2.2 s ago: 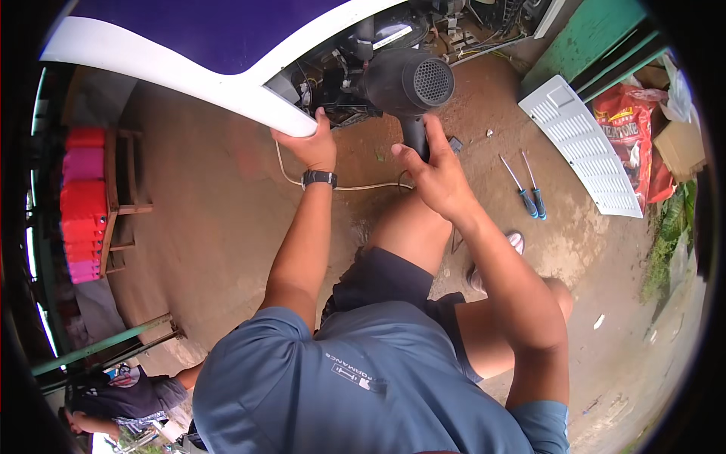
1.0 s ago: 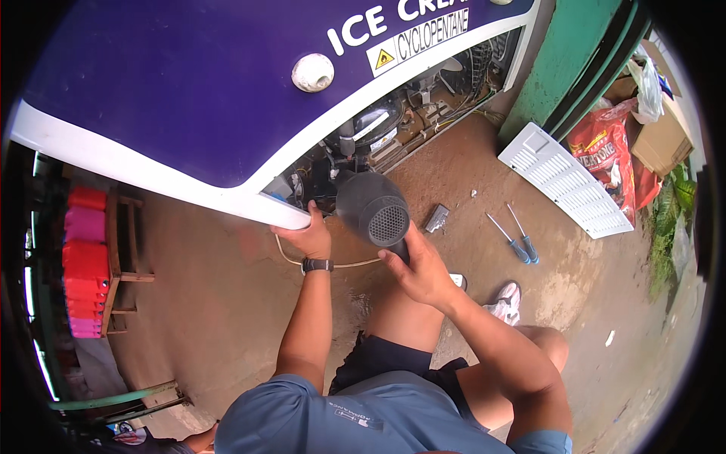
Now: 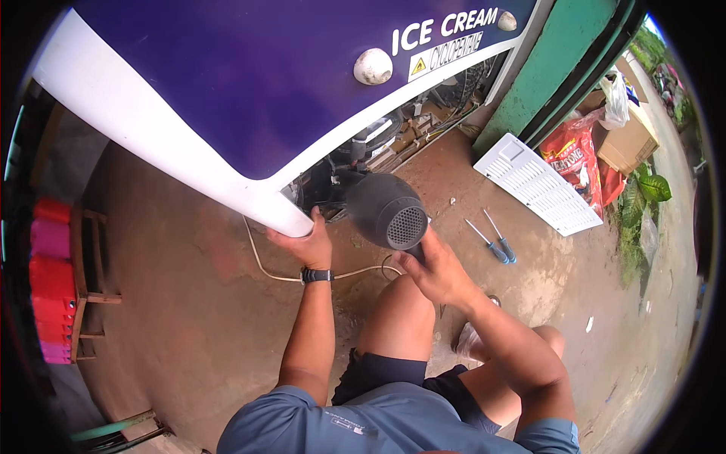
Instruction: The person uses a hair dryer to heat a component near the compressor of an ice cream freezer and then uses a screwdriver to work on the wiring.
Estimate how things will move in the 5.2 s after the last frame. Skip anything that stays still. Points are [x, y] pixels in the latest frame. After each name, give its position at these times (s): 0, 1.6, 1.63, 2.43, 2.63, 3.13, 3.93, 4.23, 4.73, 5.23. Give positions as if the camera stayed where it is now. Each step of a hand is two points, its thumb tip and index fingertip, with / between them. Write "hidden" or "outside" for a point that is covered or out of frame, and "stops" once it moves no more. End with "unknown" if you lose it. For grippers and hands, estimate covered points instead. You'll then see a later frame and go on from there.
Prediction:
black hair dryer: [383, 209] [409, 195] [411, 195] [403, 201] [411, 200] [408, 197] [397, 203] [391, 201] [410, 194] [441, 190]
left hand: [317, 209]/[268, 216] [356, 201]/[367, 203] [356, 202]/[367, 203] [352, 203]/[363, 203] [349, 204]/[360, 204] [347, 207]/[358, 205] [350, 205]/[362, 214] [349, 204]/[354, 222] [355, 194]/[343, 219] [324, 178]/[313, 189]
right hand: [400, 256]/[406, 233] [412, 252]/[416, 227] [411, 251]/[415, 226] [407, 255]/[411, 230] [408, 255]/[413, 233] [407, 252]/[410, 225] [401, 251]/[404, 226] [395, 249]/[397, 224] [403, 247]/[406, 229] [429, 242]/[431, 228]

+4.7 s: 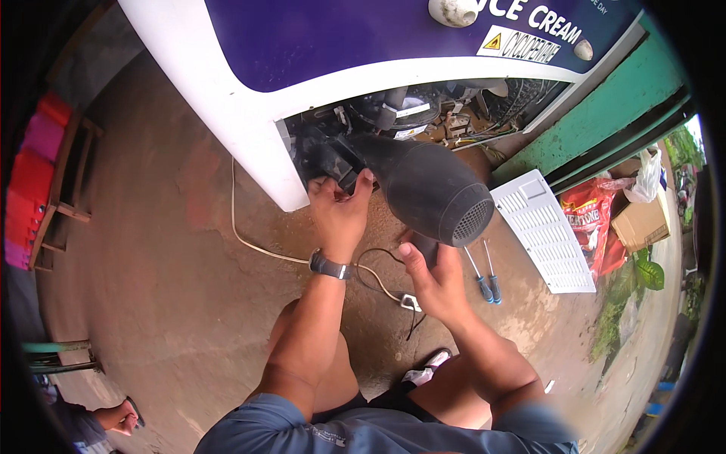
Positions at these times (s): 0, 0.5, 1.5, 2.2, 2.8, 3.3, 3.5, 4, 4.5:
black hair dryer: [431, 190] [467, 197] [456, 211] [441, 212] [439, 218] [422, 210] [418, 221] [436, 223] [448, 223]
black relay box with wires: [332, 162] [319, 141] [325, 127] [322, 119] [321, 124] [329, 127] [333, 124] [327, 119] [341, 123]
left hand: [366, 173]/[342, 197] [337, 143]/[320, 154] [316, 97]/[325, 100] [322, 92]/[304, 93] [310, 96]/[311, 92] [317, 98]/[317, 95] [322, 98]/[319, 96] [316, 94]/[316, 92] [328, 93]/[312, 90]
right hand: [405, 248]/[414, 229] [437, 251]/[443, 236] [447, 270]/[450, 244] [430, 268]/[432, 249] [428, 273]/[433, 251] [411, 265]/[416, 243] [409, 275]/[413, 251] [421, 285]/[427, 260] [426, 282]/[429, 260]

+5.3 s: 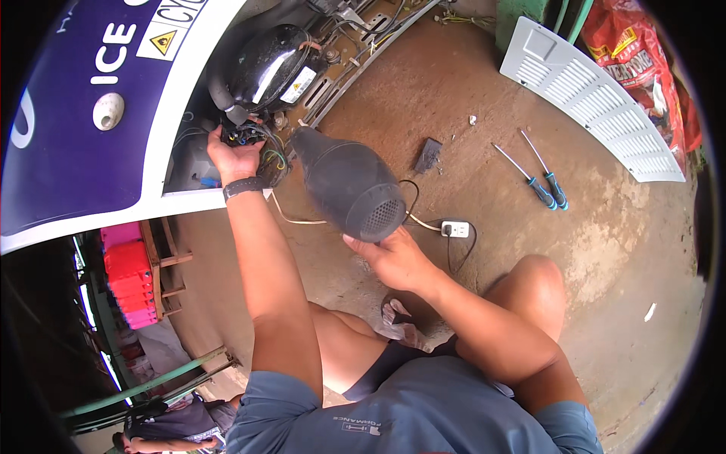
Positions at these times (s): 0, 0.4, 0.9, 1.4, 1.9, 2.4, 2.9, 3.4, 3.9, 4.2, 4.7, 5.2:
black hair dryer: [349, 185] [341, 152] [334, 153] [332, 157] [344, 154] [339, 155] [339, 159] [325, 157] [328, 150] [318, 161] [315, 160] [321, 164]
left hand: [220, 126]/[235, 110] [217, 117]/[237, 116] [216, 111]/[236, 116] [215, 114]/[241, 115] [216, 108]/[236, 109] [218, 103]/[239, 110] [219, 102]/[239, 109] [217, 103]/[235, 111] [216, 102]/[237, 108] [217, 102]/[234, 106] [214, 101]/[234, 104] [213, 107]/[236, 109]
right hand: [347, 246]/[348, 208] [337, 207]/[340, 175] [336, 207]/[338, 175] [339, 211]/[339, 187] [348, 207]/[348, 183] [343, 206]/[344, 183] [346, 206]/[347, 185] [341, 208]/[337, 169] [341, 205]/[337, 165] [335, 212]/[331, 172] [331, 217]/[327, 173] [334, 219]/[331, 184]

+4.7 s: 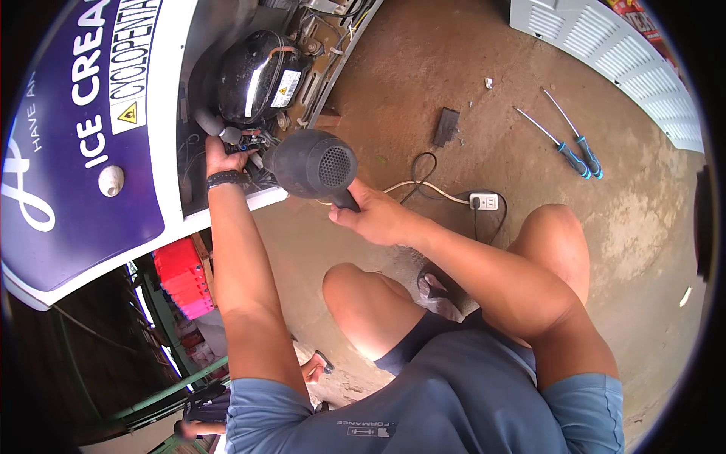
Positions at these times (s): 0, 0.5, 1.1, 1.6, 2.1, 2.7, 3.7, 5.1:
black hair dryer: [312, 163] [320, 166] [335, 159] [330, 162] [319, 185] [355, 161] [363, 158] [361, 154]
black relay box with wires: [244, 143] [246, 147] [247, 144] [244, 148] [242, 152] [270, 121] stops
left hand: [215, 118]/[235, 115] [216, 123]/[240, 118] [221, 118]/[242, 117] [222, 118]/[237, 117] [230, 121]/[241, 121] [242, 100]/[241, 99] [231, 101]/[232, 99] [234, 111]/[242, 107]
right hand: [335, 218]/[328, 173] [339, 218]/[335, 182] [349, 206]/[347, 184] [346, 210]/[341, 184] [346, 219]/[331, 181] [367, 209]/[364, 200] [372, 204]/[370, 195] [370, 197]/[367, 183]

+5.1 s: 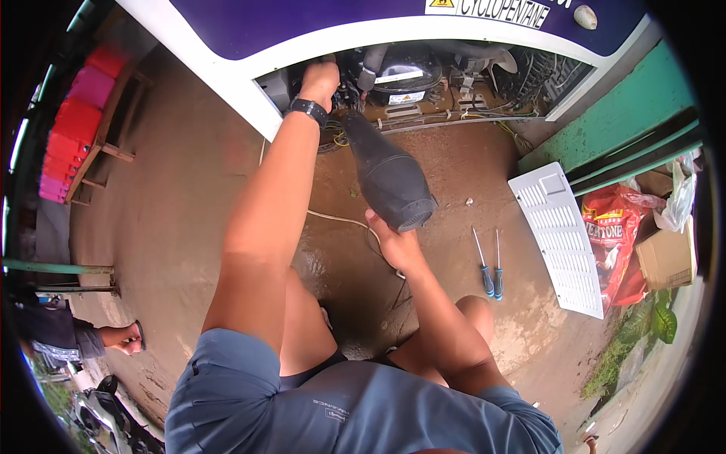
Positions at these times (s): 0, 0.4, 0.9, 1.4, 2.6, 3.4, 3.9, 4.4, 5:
black hair dryer: [391, 180] [376, 192] [370, 194] [375, 188] [354, 210] [345, 193] [327, 192] [330, 186] [324, 186]
left hand: [327, 54]/[322, 56] [307, 145]/[314, 132] [325, 149]/[344, 149] [331, 154]/[375, 147] [308, 176]/[337, 182] [299, 161]/[327, 153] [282, 158]/[303, 151] [285, 154]/[301, 148] [277, 157]/[301, 152]
right hand: [372, 215]/[372, 203] [363, 222]/[372, 189] [350, 228]/[363, 197] [350, 219]/[358, 194] [343, 243]/[347, 210] [334, 224]/[334, 202] [328, 228]/[337, 195] [325, 226]/[328, 197] [323, 223]/[340, 183]

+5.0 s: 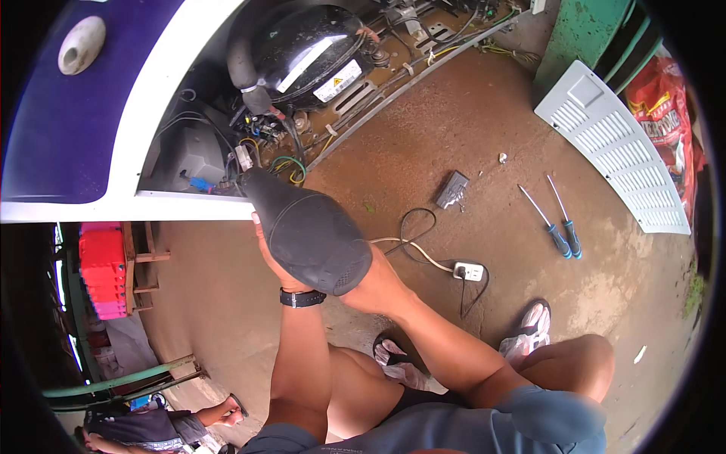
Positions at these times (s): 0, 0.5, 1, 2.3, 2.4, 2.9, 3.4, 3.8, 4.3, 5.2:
black hair dryer: [312, 236] [276, 232] [277, 236] [343, 229] [339, 233] [337, 166] [334, 194] [337, 210] [337, 212] [353, 207]
left hand: [260, 224]/[283, 205] [277, 232]/[279, 204] [267, 226]/[269, 202] [268, 210]/[293, 185] [266, 209]/[292, 182] [245, 193]/[273, 177] [237, 188]/[256, 167] [244, 197]/[270, 174] [248, 196]/[277, 183] [249, 197]/[284, 200]
right hand: [330, 277]/[328, 225] [311, 268]/[316, 234] [306, 272]/[309, 239] [341, 276]/[333, 251] [344, 278]/[331, 250] [334, 230]/[339, 212] [339, 239]/[334, 218] [360, 253]/[339, 234] [358, 252]/[339, 233] [356, 248]/[344, 224]

